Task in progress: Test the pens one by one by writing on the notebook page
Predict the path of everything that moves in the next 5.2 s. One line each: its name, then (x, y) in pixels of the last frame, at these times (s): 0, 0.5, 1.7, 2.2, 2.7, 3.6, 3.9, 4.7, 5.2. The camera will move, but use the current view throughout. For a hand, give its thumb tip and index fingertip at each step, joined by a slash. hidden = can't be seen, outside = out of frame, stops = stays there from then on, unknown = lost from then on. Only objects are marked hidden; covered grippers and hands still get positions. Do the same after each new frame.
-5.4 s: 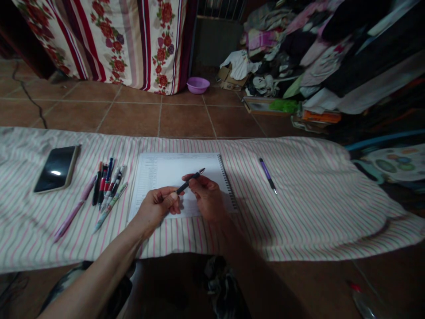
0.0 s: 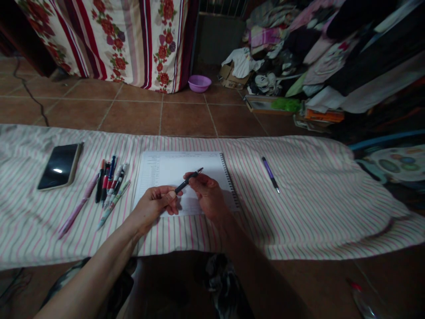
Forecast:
left hand: (181, 192)/(184, 196) (178, 192)/(182, 196) (177, 192)/(180, 189) (175, 192)/(179, 185) (175, 193)/(180, 186) (173, 193)/(178, 188) stops
right hand: (188, 180)/(188, 176) (190, 179)/(190, 168) (194, 179)/(191, 173) (189, 183)/(189, 181) (190, 182)/(190, 191) (188, 182)/(187, 186) (187, 184)/(184, 181) (187, 182)/(184, 183) (186, 182)/(183, 180)

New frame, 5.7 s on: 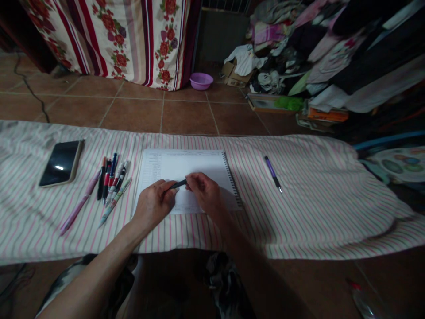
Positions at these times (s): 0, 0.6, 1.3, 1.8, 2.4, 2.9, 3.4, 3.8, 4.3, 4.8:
black pen: (177, 184) (178, 185) (178, 184) (178, 184) (178, 185) (179, 184) (183, 183) (185, 179) (180, 179) (186, 186)
left hand: (173, 189)/(177, 185) (175, 190)/(178, 185) (176, 189)/(179, 185) (176, 188)/(179, 184) (177, 189)/(182, 187) (177, 188)/(180, 184) (181, 189)/(183, 184) (182, 186)/(180, 173) (174, 187)/(176, 179) (174, 213)/(189, 186)
right hand: (188, 179)/(186, 181) (188, 178)/(187, 181) (187, 178)/(186, 177) (188, 177)/(187, 176) (188, 178)/(187, 177) (189, 176)/(187, 176) (193, 177)/(192, 179) (204, 175)/(203, 178) (200, 171)/(200, 168) (198, 166)/(201, 162)

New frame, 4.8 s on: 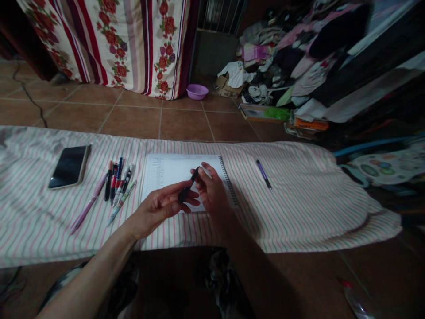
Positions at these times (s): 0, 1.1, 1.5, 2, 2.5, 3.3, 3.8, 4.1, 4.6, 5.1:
black pen: (190, 184) (199, 197) (195, 197) (190, 203) (187, 203) (198, 198) (196, 200) (195, 200) (193, 200) (199, 197)
left hand: (183, 205)/(194, 183) (186, 226)/(188, 195) (152, 210)/(159, 202) (151, 212)/(158, 204) (151, 212)/(157, 204) (151, 212)/(157, 204) (153, 209)/(157, 204) stops
right hand: (200, 168)/(202, 165) (183, 184)/(180, 176) (180, 185)/(175, 189) (169, 197)/(171, 204) (170, 197)/(171, 204) (176, 194)/(178, 200) (177, 198)/(179, 204) (176, 197)/(178, 203) (175, 197)/(176, 203) (178, 194)/(181, 200)

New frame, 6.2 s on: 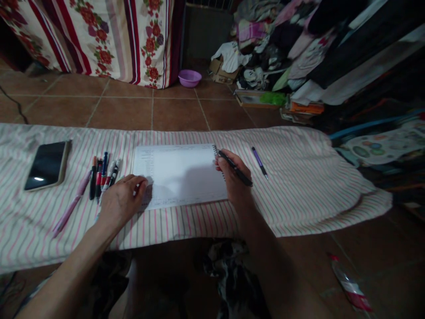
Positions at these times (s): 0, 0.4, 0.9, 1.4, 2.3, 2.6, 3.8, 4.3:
black pen: (234, 167) (250, 167) (255, 161) (285, 158) (259, 163) (257, 161) (247, 167) (247, 167)
pale green patterned pen: (102, 201) (102, 201) (102, 201) (102, 201) (102, 201) (102, 201) (100, 197) (84, 190)
left hand: (145, 183)/(145, 183) (148, 180)/(148, 181) (153, 179)/(152, 179) (152, 181)/(150, 181) (147, 182)/(148, 182) (146, 183)/(147, 184) (108, 199)/(104, 201) (93, 197)/(92, 199)
right hand: (220, 158)/(220, 151) (234, 157)/(234, 157) (235, 158)/(234, 155) (272, 161)/(270, 159) (256, 167)/(261, 167) (258, 168)/(262, 165) (161, 185)/(157, 185) (159, 185)/(154, 184)

